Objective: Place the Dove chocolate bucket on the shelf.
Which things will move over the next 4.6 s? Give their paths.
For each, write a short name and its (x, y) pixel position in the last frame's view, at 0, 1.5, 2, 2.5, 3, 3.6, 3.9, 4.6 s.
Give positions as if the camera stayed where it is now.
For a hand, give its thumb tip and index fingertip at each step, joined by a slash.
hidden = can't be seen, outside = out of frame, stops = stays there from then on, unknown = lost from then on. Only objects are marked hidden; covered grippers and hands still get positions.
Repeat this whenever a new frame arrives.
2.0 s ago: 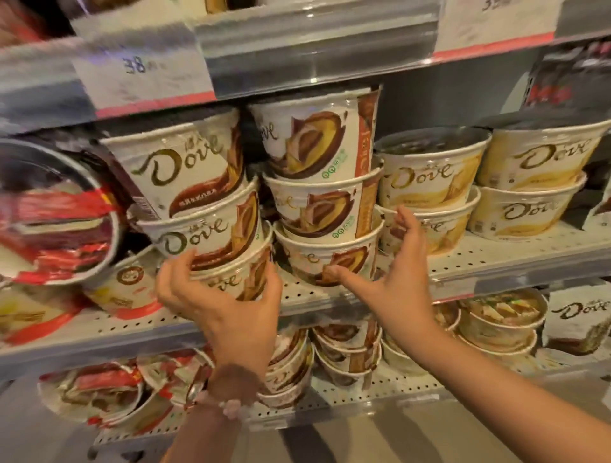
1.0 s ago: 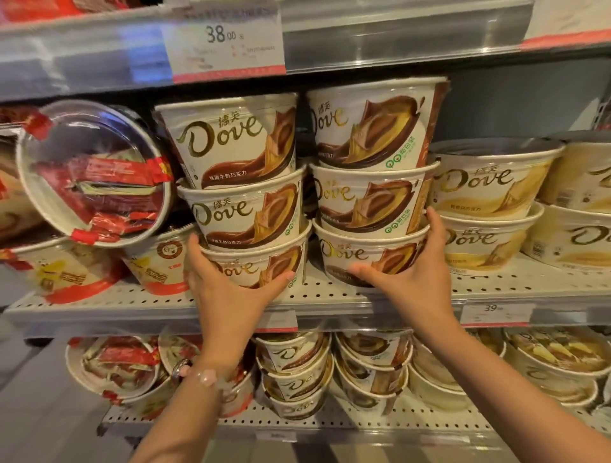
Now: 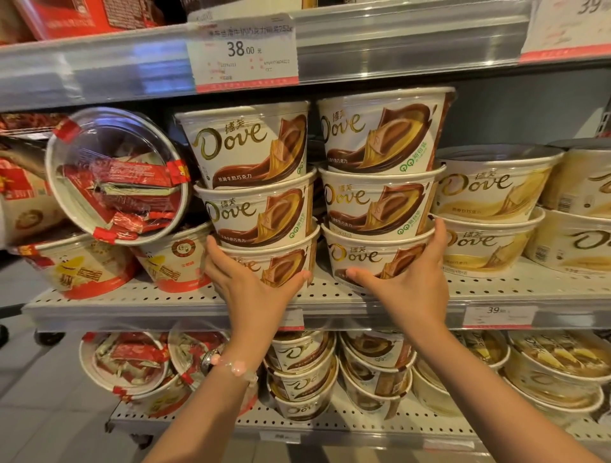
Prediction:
stack of brown-and-white Dove buckets: (255, 204) (248, 192) (250, 211) stops
stack of brown-and-white Dove buckets: (380, 196) (380, 192) (376, 261) stops
stack of brown-and-white Dove buckets: (302, 376) (302, 376) (302, 376) (302, 376) (297, 361) (296, 361) (294, 361) (291, 357)
left hand: (311, 272)/(214, 230) (316, 276)/(213, 241) (304, 299)/(217, 258) (331, 408)/(269, 373) (336, 391)/(267, 364) (322, 394)/(269, 352) (320, 394)/(265, 355) (318, 383)/(263, 359)
right hand: (347, 270)/(433, 212) (349, 282)/(441, 214) (380, 284)/(452, 232) (374, 410)/(416, 369) (352, 390)/(405, 356) (358, 393)/(399, 359) (350, 381)/(403, 356) (355, 385)/(394, 357)

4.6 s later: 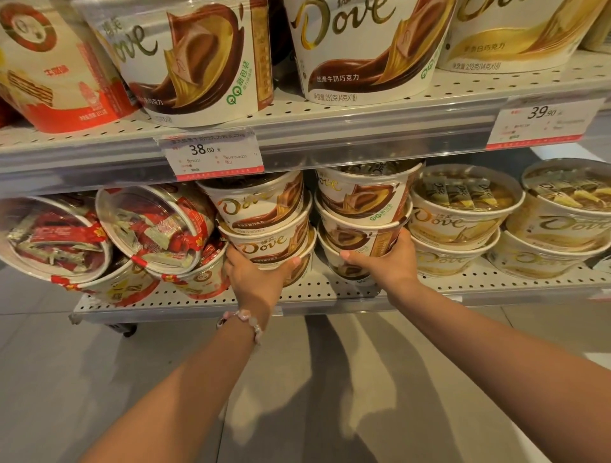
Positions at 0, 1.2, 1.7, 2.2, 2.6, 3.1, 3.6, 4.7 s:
left hand: (297, 256)/(231, 237) (297, 251)/(235, 236) (295, 255)/(233, 237) (307, 251)/(238, 238) (301, 253)/(236, 232) (300, 255)/(236, 233) (408, 263)/(391, 253) (428, 245)/(441, 253)
right hand: (339, 252)/(383, 224) (340, 247)/(395, 221) (349, 251)/(400, 215) (338, 245)/(400, 219) (345, 253)/(392, 213) (348, 252)/(394, 211) (461, 242)/(498, 229) (488, 239)/(502, 228)

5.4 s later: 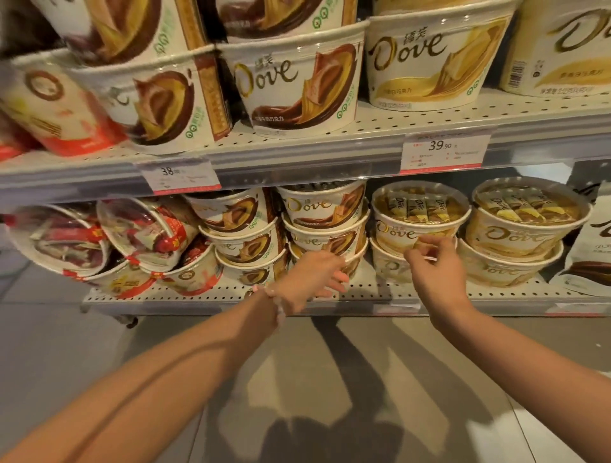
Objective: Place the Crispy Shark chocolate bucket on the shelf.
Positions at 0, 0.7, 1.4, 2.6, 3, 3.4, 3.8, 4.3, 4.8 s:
cream-and-red Crispy Shark bucket: (145, 232) (160, 235) (168, 237) (158, 231) (168, 229) (164, 227) (162, 230) (160, 229) (118, 231)
cream-and-red Crispy Shark bucket: (55, 239) (55, 239) (62, 240) (45, 238) (59, 237) (54, 236) (61, 238) (60, 237) (36, 240)
left hand: (343, 257)/(348, 266) (144, 259)/(91, 227) (84, 250)/(37, 237) (39, 241)/(49, 216) (78, 268)/(71, 234) (81, 264)/(64, 238) (99, 275)/(74, 241) (98, 276)/(77, 245) (62, 266)/(26, 246)
right hand: (406, 246)/(417, 234) (150, 236)/(171, 209) (162, 232)/(171, 232) (174, 208)/(160, 225) (157, 263)/(184, 222) (123, 256)/(184, 224) (129, 267)/(182, 226) (137, 268)/(185, 226) (118, 276)/(157, 242)

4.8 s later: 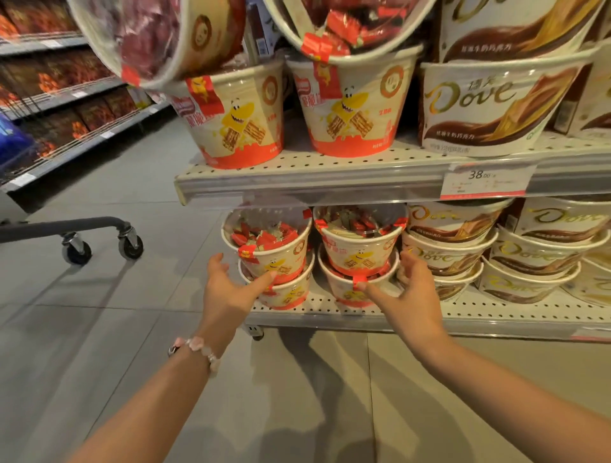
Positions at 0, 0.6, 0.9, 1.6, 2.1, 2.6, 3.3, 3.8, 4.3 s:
cream-and-red Crispy Shark bucket: (348, 17) (348, 17) (358, 22) (347, 10) (360, 31) (354, 33) (355, 37) (359, 36) (361, 36)
cream-and-red Crispy Shark bucket: (158, 33) outside outside outside (185, 1) (187, 23) (194, 21) (195, 18) (195, 14)
left hand: (273, 270)/(224, 248) (205, 15)/outside outside outside (209, 11)/outside (213, 35)/outside (221, 42)/outside (240, 35)/outside (242, 38)/outside
right hand: (357, 283)/(390, 248) (323, 54)/outside (297, 67)/outside outside outside (306, 20)/outside (316, 11)/outside (314, 19)/outside (311, 19)/outside

